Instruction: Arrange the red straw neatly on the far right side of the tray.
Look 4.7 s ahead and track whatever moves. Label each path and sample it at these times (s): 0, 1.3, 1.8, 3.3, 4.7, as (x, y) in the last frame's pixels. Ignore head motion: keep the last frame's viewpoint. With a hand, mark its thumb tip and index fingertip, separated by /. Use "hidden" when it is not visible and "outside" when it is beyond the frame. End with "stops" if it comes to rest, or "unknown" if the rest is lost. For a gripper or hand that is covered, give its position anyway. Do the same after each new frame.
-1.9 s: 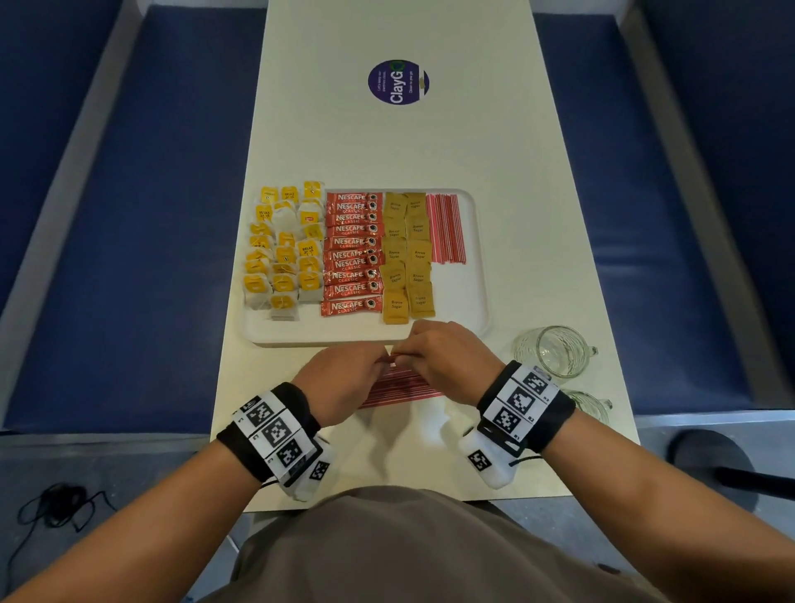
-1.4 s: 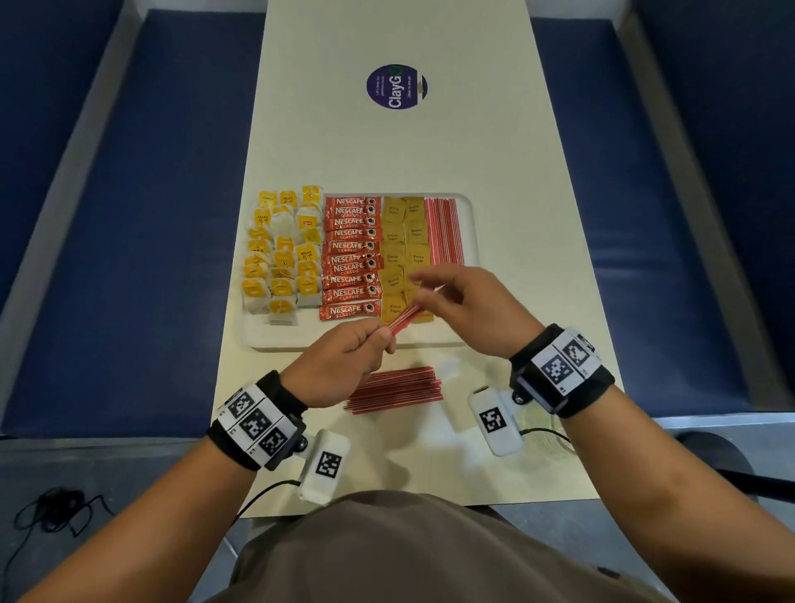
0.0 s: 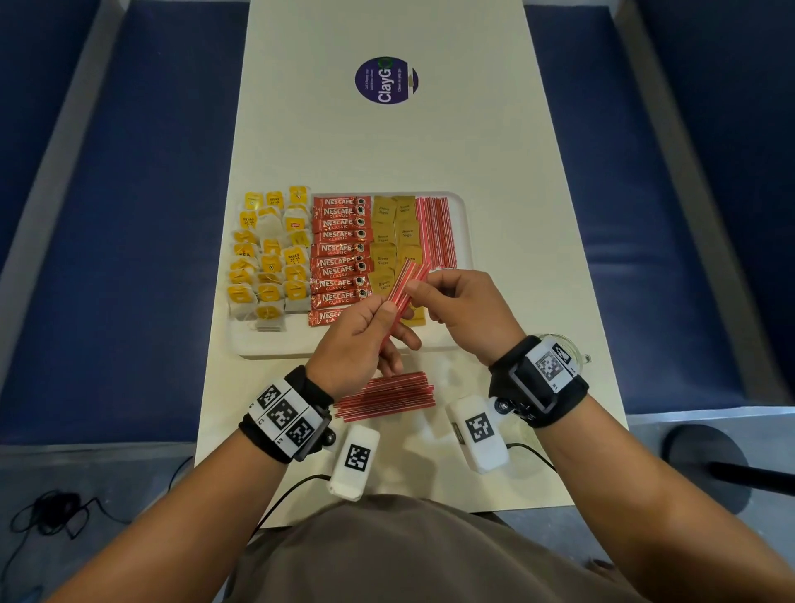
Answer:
small bunch of red straws: (411, 288) (463, 225) (458, 229) (456, 220) (456, 220)
small bunch of red straws: (396, 291) (385, 275) (388, 278) (392, 287) (412, 289)
left hand: (392, 301)/(410, 317) (381, 285)/(398, 299) (382, 291)/(397, 306) (390, 298)/(402, 318) (408, 338)/(409, 341)
right hand: (411, 281)/(416, 304) (459, 206)/(465, 217) (453, 207)/(467, 205) (408, 262)/(408, 280) (407, 262)/(415, 285)

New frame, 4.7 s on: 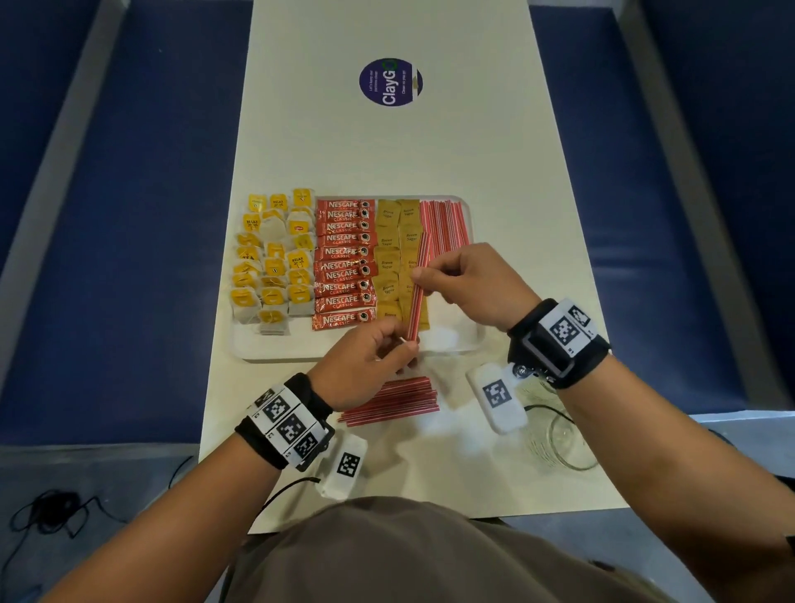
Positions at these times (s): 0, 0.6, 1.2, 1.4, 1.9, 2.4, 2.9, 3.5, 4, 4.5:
small bunch of red straws: (417, 296) (439, 311) (430, 317) stops
small bunch of red straws: hidden hidden hidden hidden hidden hidden hidden (394, 388) (385, 395) (396, 351)
left hand: (413, 344)/(414, 347) (405, 412)/(413, 373) (400, 415)/(405, 378) (398, 417)/(405, 374) (394, 415)/(397, 375) (389, 410)/(391, 386) (387, 399)/(392, 393) (379, 400)/(386, 396) (386, 386)/(373, 405) (385, 337)/(391, 368)
right hand: (413, 268)/(421, 291) (432, 287)/(444, 305) (423, 294)/(443, 313) (424, 295)/(449, 312) (401, 374)/(404, 352) (413, 425)/(413, 389) (410, 402)/(419, 406) (405, 393)/(403, 394) (397, 382)/(387, 381) (407, 317)/(399, 303)

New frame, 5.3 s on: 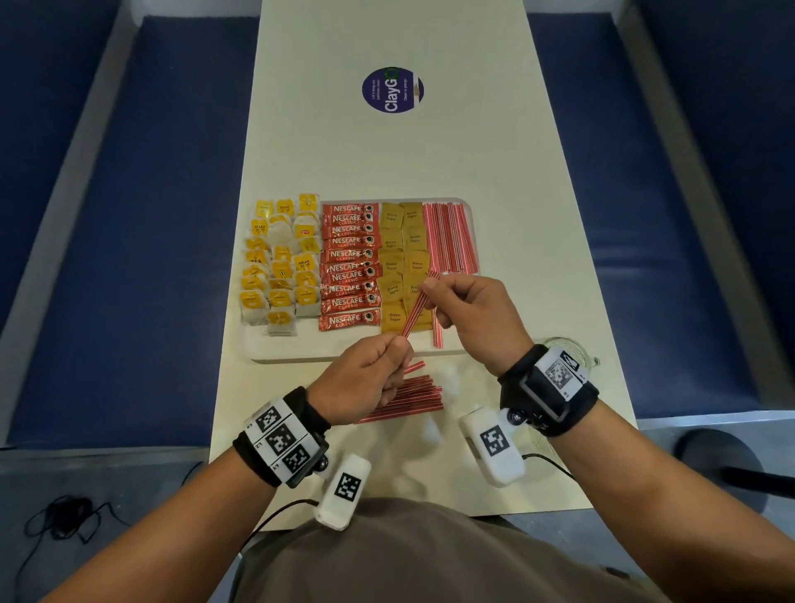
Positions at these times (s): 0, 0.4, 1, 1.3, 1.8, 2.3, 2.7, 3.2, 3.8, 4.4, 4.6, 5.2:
small bunch of red straws: (416, 312) (415, 304) (441, 306) (436, 317) (431, 319) (441, 317) stops
small bunch of red straws: hidden hidden hidden hidden hidden hidden hidden hidden (400, 365) (402, 370) (402, 357) (399, 341)
left hand: (404, 336)/(403, 369) (407, 337)/(407, 368) (408, 412)/(406, 371) (406, 414)/(408, 368) (400, 413)/(407, 370) (398, 406)/(403, 368) (394, 395)/(400, 381) (389, 386)/(399, 378) (391, 381)/(399, 382) (394, 373)/(392, 389) (390, 362)/(394, 388) (388, 347)/(392, 377)
right hand: (427, 280)/(425, 304) (410, 310)/(413, 332) (443, 281)/(452, 301) (439, 298)/(450, 320) (437, 297)/(460, 316) (426, 307)/(436, 321) (419, 404)/(415, 381) (421, 382)/(419, 382) (421, 379)/(423, 384) (417, 362)/(412, 366) (420, 339)/(409, 330) (412, 333)/(401, 325)

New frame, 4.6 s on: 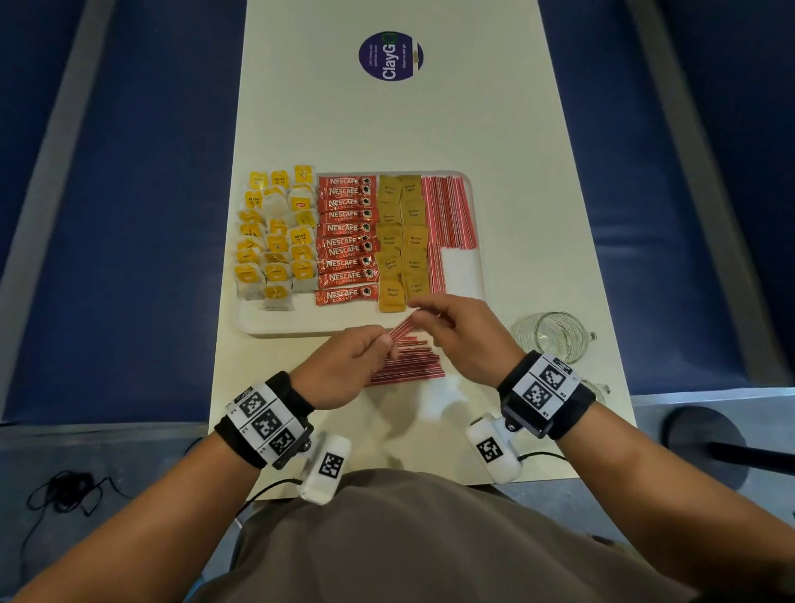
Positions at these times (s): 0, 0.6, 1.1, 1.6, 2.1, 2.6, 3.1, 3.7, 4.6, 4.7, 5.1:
small bunch of red straws: (400, 331) (390, 318) (393, 310) (400, 287) (433, 268) (458, 267) (455, 287) (464, 286) stops
left hand: (388, 336)/(392, 362) (386, 320)/(390, 350) (389, 322)/(391, 351) (391, 315)/(393, 345) (410, 332)/(410, 332) (409, 373)/(416, 330) (401, 370)/(415, 337) (390, 372)/(396, 338) (384, 364)/(388, 362) (384, 361)/(389, 359) (382, 354)/(388, 360)
right hand: (418, 312)/(408, 304) (410, 306)/(399, 299) (415, 283)/(409, 293) (402, 288)/(405, 310) (433, 236)/(441, 262) (449, 241)/(464, 258) (449, 265)/(463, 276) (421, 273)/(442, 294) (408, 364)/(411, 360) (409, 360)/(412, 361) (413, 354)/(412, 359)

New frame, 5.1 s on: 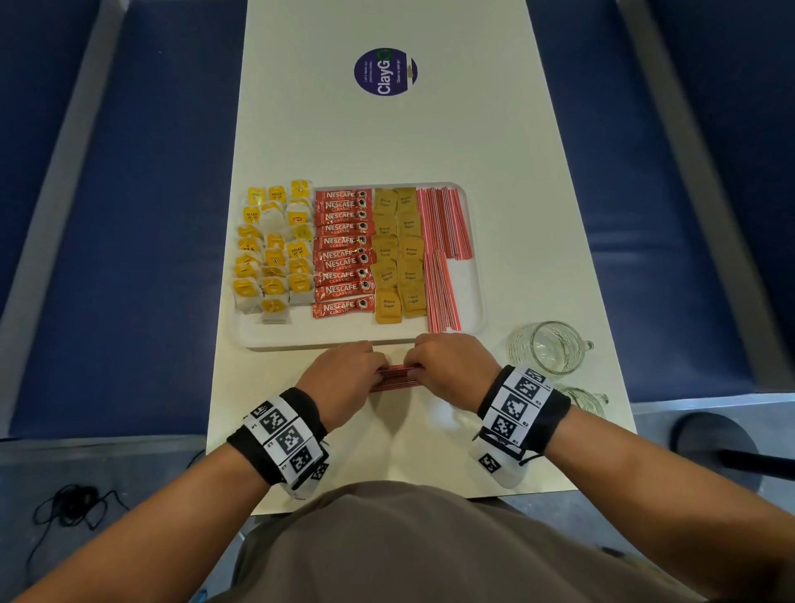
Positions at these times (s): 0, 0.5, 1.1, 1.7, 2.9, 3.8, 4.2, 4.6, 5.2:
small bunch of red straws: hidden (400, 366) (416, 309) (427, 312) (457, 292) (458, 295) (458, 295) (458, 295) hidden
small bunch of red straws: hidden hidden hidden hidden hidden hidden hidden (409, 358) (415, 331)
pile of red straws: (393, 377) (404, 377) (404, 377) (404, 377) (410, 382) stops
left hand: (379, 366)/(385, 371) (386, 362)/(389, 373) (393, 326)/(403, 345) (410, 339)/(413, 346) (394, 381)/(399, 378) (395, 375)/(398, 373) (393, 375)/(395, 378) (395, 360)/(394, 372) (398, 348)/(408, 369)
right hand: (409, 365)/(409, 371) (412, 360)/(414, 369) (419, 308)/(419, 284) (428, 284)/(435, 305) (446, 269)/(470, 278) (426, 378)/(415, 369) (419, 370)/(418, 374) (417, 357)/(413, 359) (418, 336)/(412, 295)

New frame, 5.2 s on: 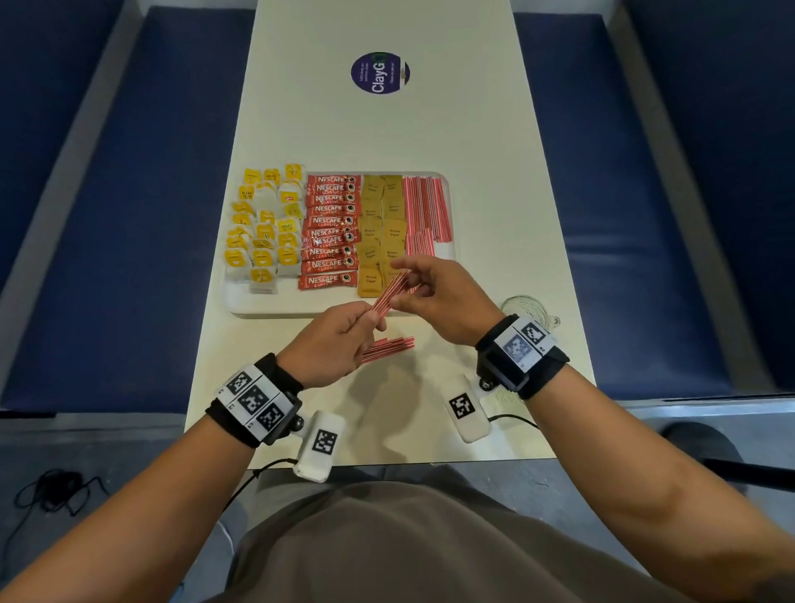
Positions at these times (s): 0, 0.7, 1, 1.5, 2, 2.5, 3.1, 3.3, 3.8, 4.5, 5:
small bunch of red straws: (390, 296) (389, 303) (390, 304) (388, 296) (388, 256) (427, 232) (422, 246) (422, 251) (422, 251) (422, 251) hidden
small bunch of red straws: (384, 300) (383, 306) (384, 305) (378, 295) (373, 280) (367, 264) (363, 262) (364, 262) (365, 266) (370, 276) (389, 280)
left hand: (372, 310)/(381, 331) (381, 312)/(394, 328) (384, 309)/(400, 324) (380, 303)/(396, 317) (375, 288)/(391, 302) (369, 274)/(384, 288) (364, 273)/(377, 288) (365, 274)/(377, 288) (362, 274)/(376, 293) (369, 274)/(385, 280) (389, 280)/(402, 290)
right hand: (392, 299)/(388, 263) (389, 291)/(395, 310) (393, 288)/(398, 307) (393, 286)/(396, 306) (407, 235)/(413, 259) (435, 226)/(443, 240) (434, 240)/(452, 246) (439, 223)/(427, 225) (441, 230)/(421, 230) (391, 230)/(391, 246) (392, 255)/(400, 279)

